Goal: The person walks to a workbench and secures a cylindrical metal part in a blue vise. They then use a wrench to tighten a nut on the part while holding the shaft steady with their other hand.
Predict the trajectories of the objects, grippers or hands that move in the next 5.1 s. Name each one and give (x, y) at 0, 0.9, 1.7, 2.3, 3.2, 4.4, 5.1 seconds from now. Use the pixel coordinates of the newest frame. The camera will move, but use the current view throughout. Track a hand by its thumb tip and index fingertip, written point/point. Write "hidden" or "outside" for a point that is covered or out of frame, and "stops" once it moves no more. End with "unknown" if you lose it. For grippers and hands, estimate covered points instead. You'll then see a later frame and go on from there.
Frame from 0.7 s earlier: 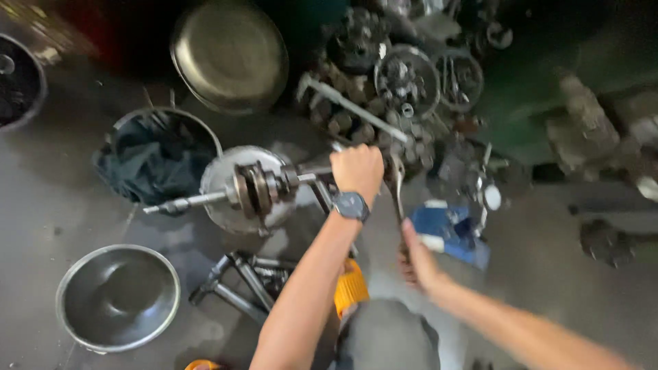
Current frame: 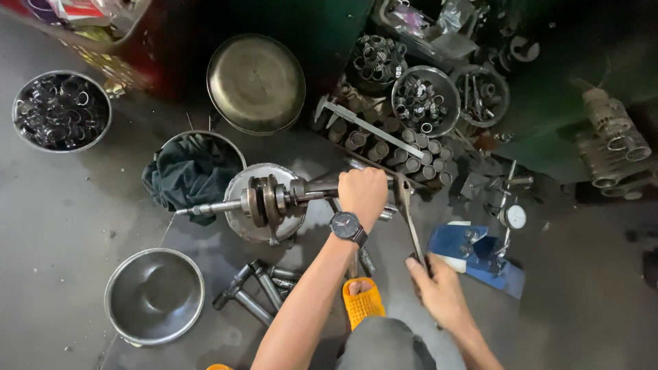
adjustable wrench: (412, 228) (395, 225) (394, 201) (406, 223) (420, 236) (412, 227) (409, 205)
metal crankshaft: (261, 201) (262, 206) (264, 204) (271, 213) (265, 212) (266, 207) (271, 210)
left hand: (374, 183)/(373, 189) (370, 185)/(370, 187) (373, 183)/(372, 186) (381, 182)/(382, 188) (376, 189)/(376, 193) (373, 184)/(373, 190) (385, 198)/(382, 196)
right hand: (409, 264)/(416, 277) (385, 236)/(388, 254) (380, 217)/(381, 227) (416, 242)/(416, 272) (422, 283)/(433, 289) (416, 264)/(423, 272) (380, 211)/(385, 214)

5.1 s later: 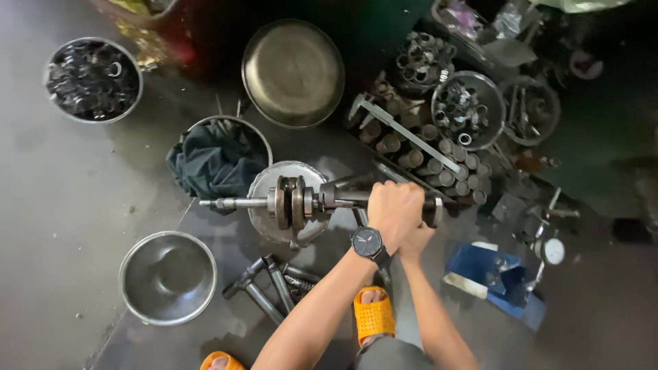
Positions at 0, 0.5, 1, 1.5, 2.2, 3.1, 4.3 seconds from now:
adjustable wrench: (433, 214) (420, 282) (416, 289) (416, 289) (416, 289) (416, 289) hidden
metal crankshaft: (288, 202) (290, 201) (289, 200) (289, 199) (290, 201) (288, 202) (336, 221)
metal bearing puller with handle: (360, 198) (362, 194) (362, 193) (363, 192) (363, 194) (360, 194) (475, 188)
left hand: (411, 206)/(408, 203) (409, 201)/(406, 202) (406, 198)/(405, 201) (410, 197)/(408, 201) (408, 197)/(407, 202) (405, 195)/(404, 196) (414, 273)/(429, 255)
right hand: (399, 215)/(404, 219) (420, 296)/(432, 299) (469, 188)/(436, 197) (442, 198)/(439, 181) (443, 200)/(440, 192) (440, 202)/(436, 187) (453, 246)/(466, 244)

